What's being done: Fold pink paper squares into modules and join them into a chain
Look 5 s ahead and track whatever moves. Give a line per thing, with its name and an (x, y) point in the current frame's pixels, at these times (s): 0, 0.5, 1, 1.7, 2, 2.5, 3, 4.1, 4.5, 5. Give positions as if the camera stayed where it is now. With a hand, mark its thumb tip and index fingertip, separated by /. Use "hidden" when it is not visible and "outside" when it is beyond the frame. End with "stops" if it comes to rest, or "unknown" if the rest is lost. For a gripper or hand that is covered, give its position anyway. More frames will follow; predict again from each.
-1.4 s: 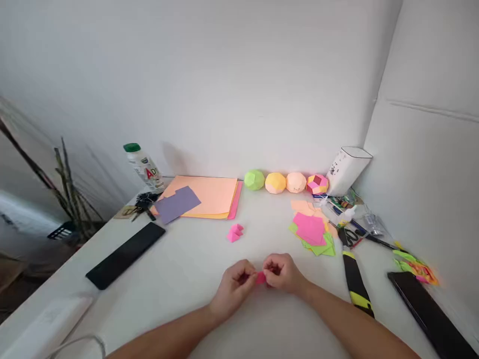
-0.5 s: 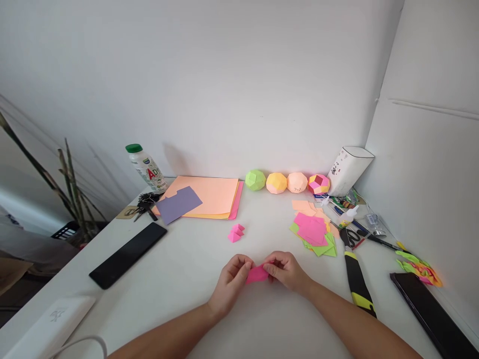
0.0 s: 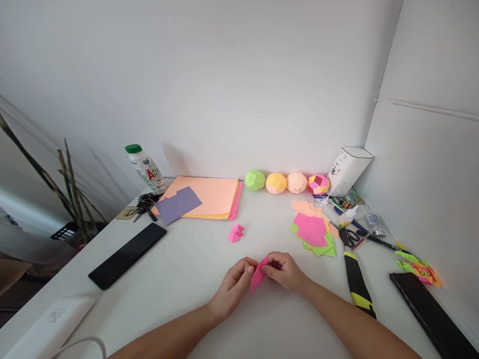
left hand: (253, 268)/(253, 281) (260, 275)/(258, 268) (256, 273)/(263, 263) (258, 274)/(264, 262) (258, 272)/(264, 268) (258, 273)/(267, 272) (258, 273)/(266, 277) (259, 270)/(259, 268) (260, 268)/(259, 274) (259, 268)/(255, 278)
right hand: (262, 267)/(265, 273) (260, 272)/(257, 275) (260, 276)/(265, 279) (263, 270)/(264, 274) (263, 269)/(268, 266) (263, 269)/(267, 269) (263, 269)/(267, 270) (263, 267)/(256, 270) (263, 268)/(259, 271) (263, 268)/(261, 273)

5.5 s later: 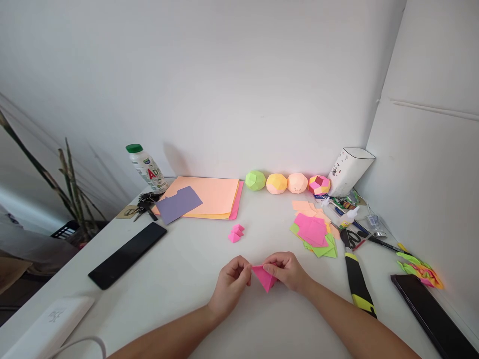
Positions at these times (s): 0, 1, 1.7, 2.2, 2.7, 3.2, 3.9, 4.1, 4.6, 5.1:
left hand: (252, 264)/(248, 275) (253, 269)/(252, 275) (252, 270)/(248, 277) (246, 257)/(246, 267) (251, 262)/(248, 256) (254, 266)/(252, 263) (258, 272)/(261, 262) stops
right hand: (265, 266)/(264, 272) (264, 268)/(263, 275) (271, 262)/(273, 264) (266, 263)/(265, 267) (267, 262)/(264, 264) (265, 269)/(260, 265) stops

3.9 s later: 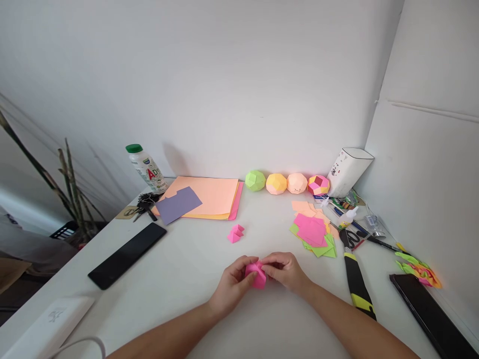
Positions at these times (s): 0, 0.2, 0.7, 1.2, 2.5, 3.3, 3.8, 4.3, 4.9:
pink origami paper piece: (257, 274) (257, 274) (255, 275) (256, 276) (257, 278) (256, 278) (257, 279) (259, 282) (260, 283)
left hand: (257, 271)/(260, 262) (257, 271)/(260, 263) (257, 272)/(260, 263) (257, 272)/(260, 264) (257, 271)/(261, 275) (257, 272)/(257, 279) (257, 271)/(260, 276) (258, 273)/(259, 283) (258, 273)/(253, 281)
right hand: (263, 268)/(258, 266) (263, 268)/(258, 266) (263, 269)/(257, 266) (262, 270)/(257, 268) (262, 273)/(257, 270) (260, 273)/(258, 277) (261, 271)/(257, 276) (262, 274)/(262, 281) (264, 276)/(267, 282)

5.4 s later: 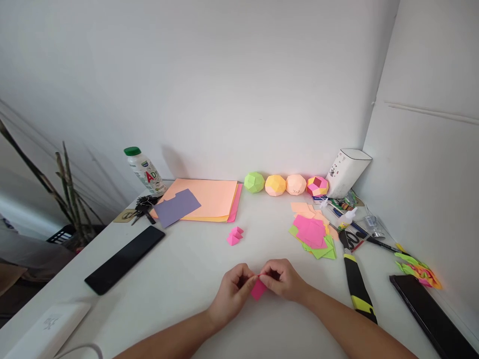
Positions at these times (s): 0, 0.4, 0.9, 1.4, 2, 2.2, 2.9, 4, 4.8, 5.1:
pink origami paper piece: (259, 286) (261, 283) (261, 283) (259, 269) (257, 274) stops
left hand: (257, 275)/(250, 285) (257, 273)/(250, 283) (257, 271)/(247, 290) (252, 265)/(249, 278) (258, 271)/(253, 270) (259, 273)/(258, 267) (258, 272)/(257, 266) (258, 273)/(256, 264) (258, 274)/(258, 269) (257, 271)/(256, 269)
right hand: (262, 278)/(263, 283) (263, 273)/(268, 279) (262, 272)/(268, 278) (262, 273)/(265, 273) (264, 270)/(258, 261) (263, 270)/(257, 261) (263, 272)/(259, 268) (263, 274)/(257, 271) (263, 275)/(255, 273) (262, 277)/(255, 274)

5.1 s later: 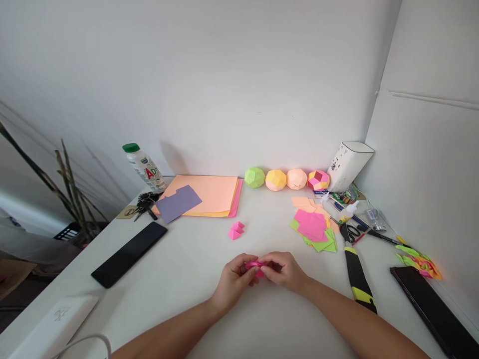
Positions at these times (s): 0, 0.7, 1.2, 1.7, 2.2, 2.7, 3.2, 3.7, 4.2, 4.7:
left hand: (259, 265)/(257, 263) (260, 264)/(257, 269) (259, 263)/(256, 270) (258, 265)/(259, 273) (258, 267)/(259, 275) (259, 268)/(254, 277) (259, 263)/(257, 264) (261, 269)/(260, 276) (251, 256)/(259, 275) (255, 258)/(254, 277)
right hand: (263, 270)/(256, 267) (264, 268)/(258, 268) (263, 267)/(258, 267) (261, 268)/(261, 269) (261, 268)/(264, 272) (262, 272)/(266, 272) (263, 265)/(261, 266) (263, 265)/(263, 267) (270, 272)/(259, 272) (264, 277)/(253, 277)

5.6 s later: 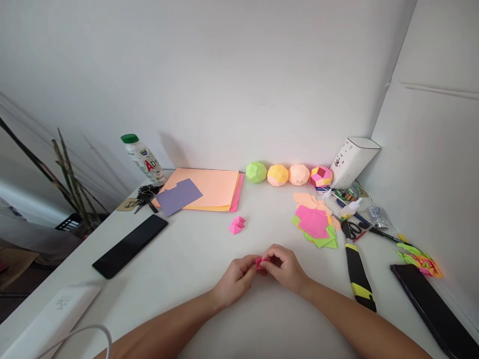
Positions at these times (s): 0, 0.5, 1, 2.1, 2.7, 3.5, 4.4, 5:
left hand: (261, 264)/(270, 266) (263, 267)/(270, 266) (261, 261)/(260, 269) (260, 260)/(257, 270) (262, 262)/(258, 270) (263, 264)/(258, 271) (263, 262)/(262, 265) (258, 251)/(256, 263)
right hand: (262, 262)/(264, 266) (261, 262)/(263, 264) (262, 264)/(264, 266) (268, 267)/(273, 269) (268, 267)/(271, 269) (267, 269)/(268, 269) (267, 268)/(269, 269) (265, 260)/(269, 261)

